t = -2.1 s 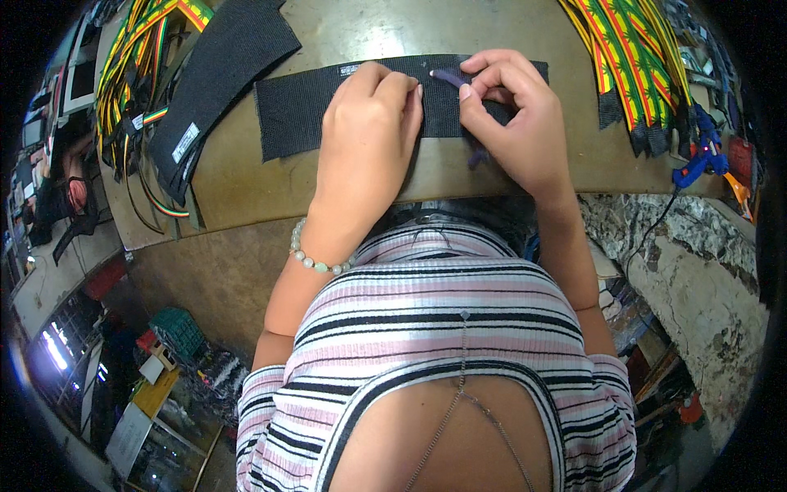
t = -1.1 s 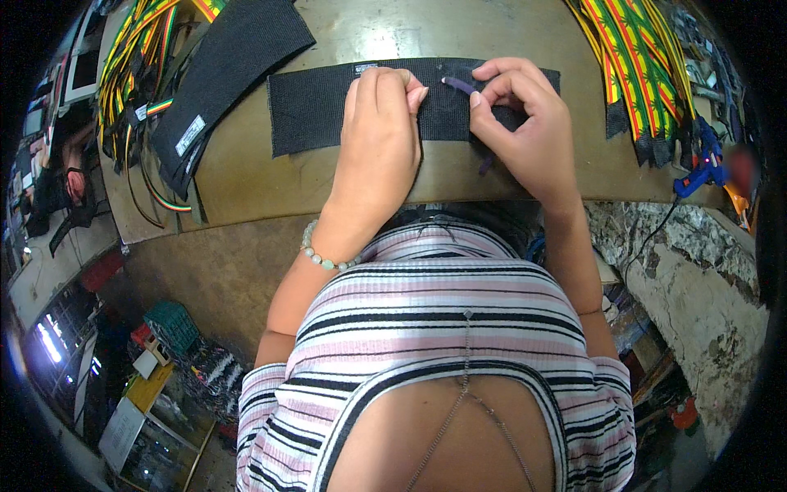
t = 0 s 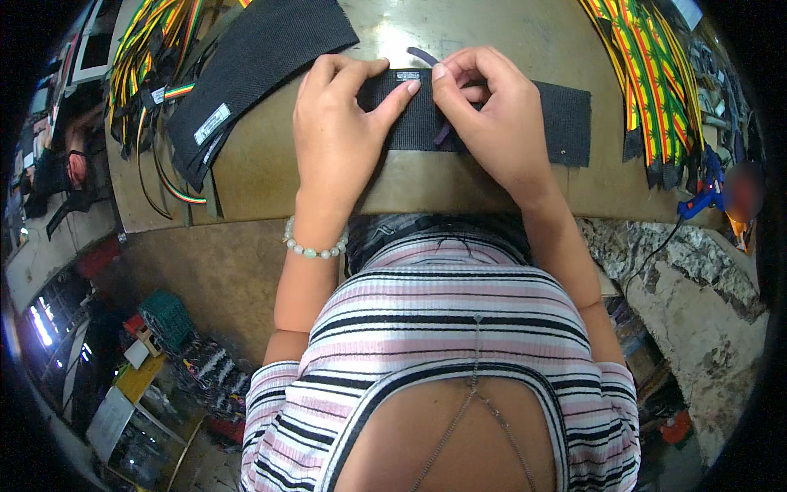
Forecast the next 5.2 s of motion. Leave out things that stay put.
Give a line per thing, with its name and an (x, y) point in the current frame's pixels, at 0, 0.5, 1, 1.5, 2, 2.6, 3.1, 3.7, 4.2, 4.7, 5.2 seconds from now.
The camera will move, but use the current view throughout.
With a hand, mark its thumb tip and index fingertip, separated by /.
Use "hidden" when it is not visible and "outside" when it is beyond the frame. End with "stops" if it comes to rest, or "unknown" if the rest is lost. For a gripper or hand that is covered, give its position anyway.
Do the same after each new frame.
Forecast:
black woven fabric strip: (430, 116) (419, 115) (444, 114) (435, 115) (437, 109) (437, 109) (451, 112) (267, 41) (276, 44) stops
curved purple cord: (448, 89) (434, 97) (470, 74) (455, 105) (487, 74) (539, 98) (574, 99) outside outside hidden hidden
stack of black fabric strips: (252, 76) (252, 76) (252, 76) (252, 76) (252, 76) (252, 76) (252, 76) (252, 76) (280, 64) stops
left hand: (394, 84)/(380, 65) (374, 81)/(364, 78) (421, 90)/(411, 68) (402, 69)/(388, 66) (221, 244)/(213, 231) (245, 137)/(245, 127) (320, 129)/(338, 103) (273, 93)/(205, 50) (297, 93)/(241, 38) stops
right hand: (436, 75)/(447, 78) (420, 91)/(438, 90) (460, 67)/(469, 72) (443, 92)/(457, 94) (476, 64)/(478, 65) (536, 91)/(535, 96) (574, 91)/(567, 92) outside outside outside outside

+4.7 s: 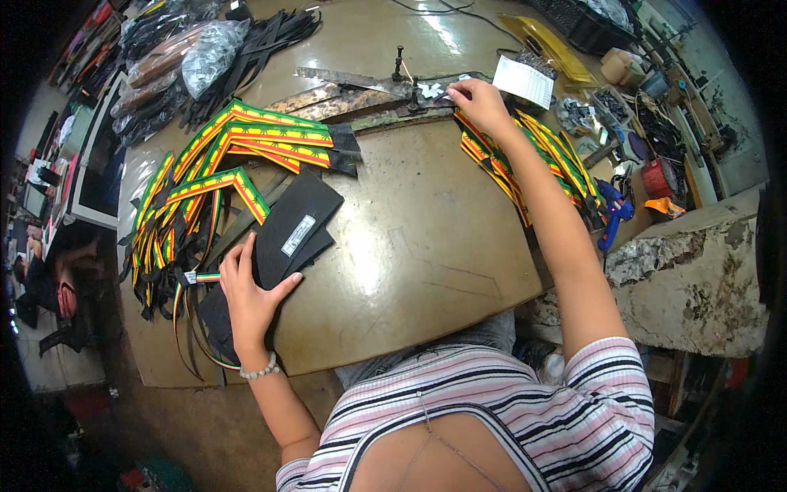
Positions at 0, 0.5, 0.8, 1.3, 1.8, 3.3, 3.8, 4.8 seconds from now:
black woven fabric strip: (275, 242) (276, 241) (276, 241) (275, 242) hidden (273, 250) (397, 235) (409, 221)
curved purple cord: hidden hidden hidden hidden hidden (531, 58) (633, 140) hidden
stack of black fabric strips: (285, 261) (286, 260) (285, 260) (285, 260) hidden (273, 272) (406, 258) (401, 228)
right hand: (450, 92)/(452, 89) (450, 103)/(449, 100) (454, 93)/(455, 90) (452, 100)/(452, 99) (454, 92)/(457, 89) (540, 60)/(523, 50) (647, 126)/(643, 128) (536, 299)/(522, 301)

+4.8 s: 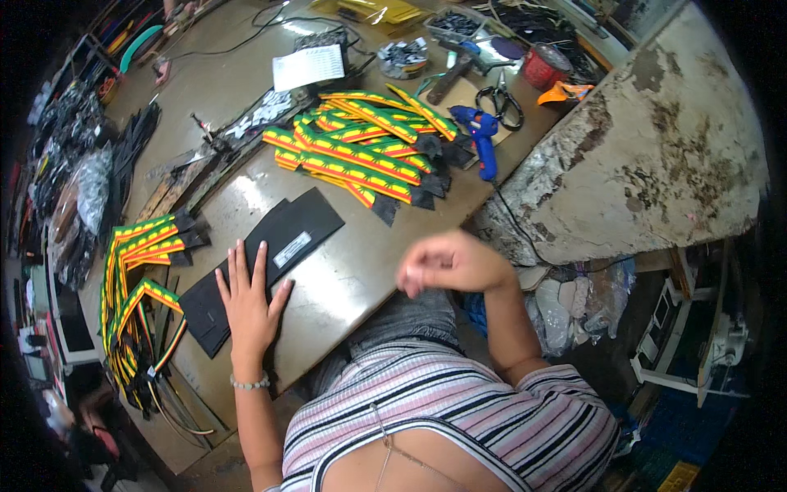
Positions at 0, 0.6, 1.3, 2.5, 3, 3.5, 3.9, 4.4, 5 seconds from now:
black woven fabric strip: (271, 256) (268, 267) (215, 304) stops
bundle of Y-shaped cardboard templates: hidden hidden outside (516, 10) outside (100, 95) (160, 404) (219, 374) (235, 286)
left hand: (289, 283)/(261, 246) (288, 291)/(267, 256) (321, 246)/(315, 254) (437, 170)/(431, 188) (401, 194)/(412, 206) (148, 102)/(224, 59) (165, 330)/(225, 298) (245, 356)/(241, 330) (274, 317)/(267, 285)
right hand: (414, 277)/(407, 282) (346, 184)/(366, 124) (392, 77)/(396, 78) (509, 21)/(520, 24) outside (263, 113)/(245, 74) (259, 383)/(246, 340) (284, 353)/(283, 333) (278, 301)/(275, 284)

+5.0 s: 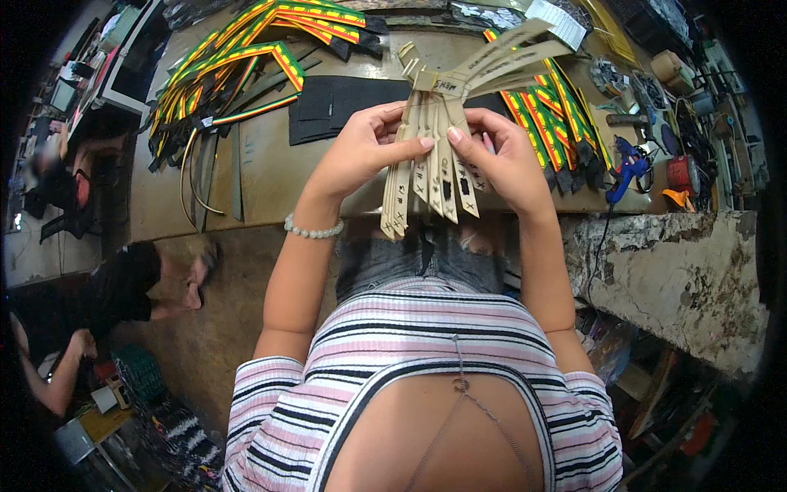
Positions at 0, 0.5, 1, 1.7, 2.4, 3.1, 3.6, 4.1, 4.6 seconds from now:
bundle of Y-shaped cardboard templates: (443, 89) (452, 92) (454, 102) (492, 138) (412, 80) (419, 56) stops
single Y-shaped cardboard template: hidden hidden hidden (508, 160) (539, 167) (449, 154) (462, 130) (535, 152) (374, 137)
thin striped sandal strap: (207, 121) (207, 121) (207, 121) (207, 121) (207, 121) (216, 123) (288, 115) (407, 118) (386, 135)
left hand: (434, 141)/(435, 118) (433, 138)/(437, 118) (436, 140)/(433, 119) (486, 152)/(486, 140) (413, 121)/(397, 76) (211, 135)/(196, 124) (112, 65)/(106, 57) (403, 155)/(406, 112) (523, 451)/(588, 441)
right hand: (442, 135)/(439, 124) (450, 132)/(449, 129) (444, 138)/(446, 136) (499, 169)/(503, 166) (534, 193)/(530, 194) (477, 169)/(475, 149) (490, 145)/(486, 118) (556, 179)/(557, 156) (406, 146)/(403, 131)

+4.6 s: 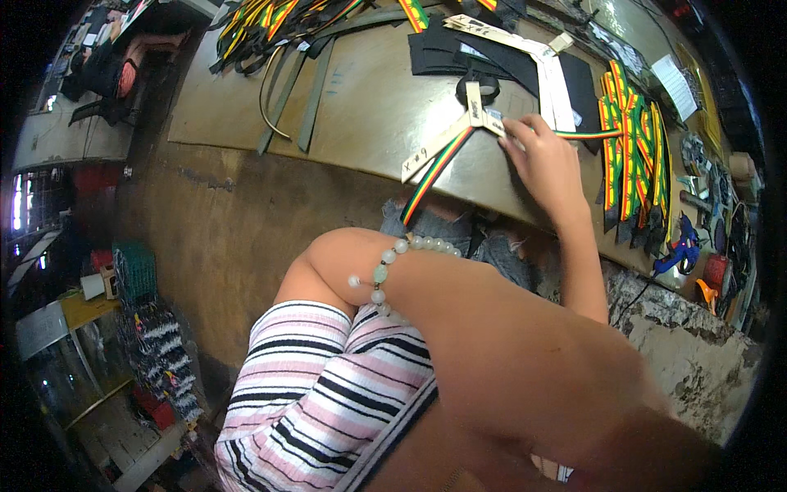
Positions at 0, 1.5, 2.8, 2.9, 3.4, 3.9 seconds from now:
single Y-shaped cardboard template: (477, 117) (506, 150) (511, 132) (508, 134) (507, 141) (505, 142)
thin striped sandal strap: (489, 119) (505, 137) (510, 133) (508, 136) (508, 142) (506, 144)
left hand: (558, 485)/(608, 488) (526, 64)/(507, 57) (501, 154)/(499, 140) (508, 150)/(506, 129) (542, 197)/(517, 121) (541, 205)/(516, 119)
right hand: (506, 139)/(508, 123) (524, 187)/(530, 167) (527, 181)/(536, 155) (557, 183)/(562, 159) (567, 221)/(572, 205) (560, 226)/(560, 217)

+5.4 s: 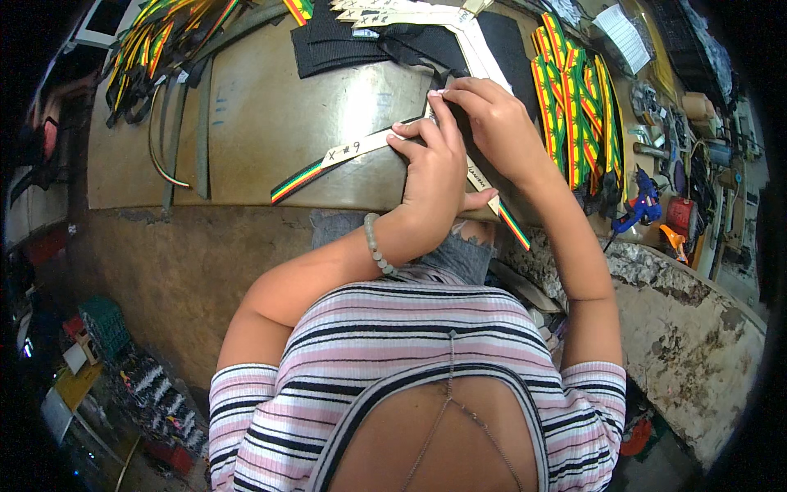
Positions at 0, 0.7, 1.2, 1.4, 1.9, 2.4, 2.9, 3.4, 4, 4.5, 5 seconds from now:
single Y-shaped cardboard template: (433, 123) (433, 122) (432, 121) (435, 119) (438, 118) (433, 117) (540, 111) (447, 103) (405, 112) (381, 171) (400, 112)
thin striped sandal strap: (433, 123) (434, 122) (434, 120) (436, 118) (440, 117) (436, 115) (426, 120) (127, 91) (122, 100) (116, 111) (116, 111)
thin striped sandal strap: (153, 123) (153, 123) (153, 123) (153, 123) (153, 123) (153, 123) (153, 123) (153, 123) (110, 111) (392, 99) (395, 101)
small white marking pencil: (440, 92) (429, 99) (431, 101) (428, 73) hidden hidden hidden hidden (462, 118) (436, 210) (444, 154)
left hand: (475, 191)/(432, 109) (472, 188)/(436, 110) (426, 208)/(398, 154) (429, 207)/(400, 151) (431, 213)/(413, 162) (430, 207)/(401, 155) (383, 144)/(368, 121) (114, 113)/(107, 123) (114, 22)/(121, 7) (346, 117)/(350, 99) (355, 161)/(342, 127)
right hand: (463, 110)/(450, 92) (437, 104)/(442, 98) (438, 106)/(446, 101) (426, 84)/(432, 77) (347, 162)/(346, 151) (431, 120)/(435, 109) (532, 148)/(534, 160) (434, 148)/(441, 162) (464, 130)/(458, 113) (432, 204)/(443, 196) (441, 154)/(448, 139)

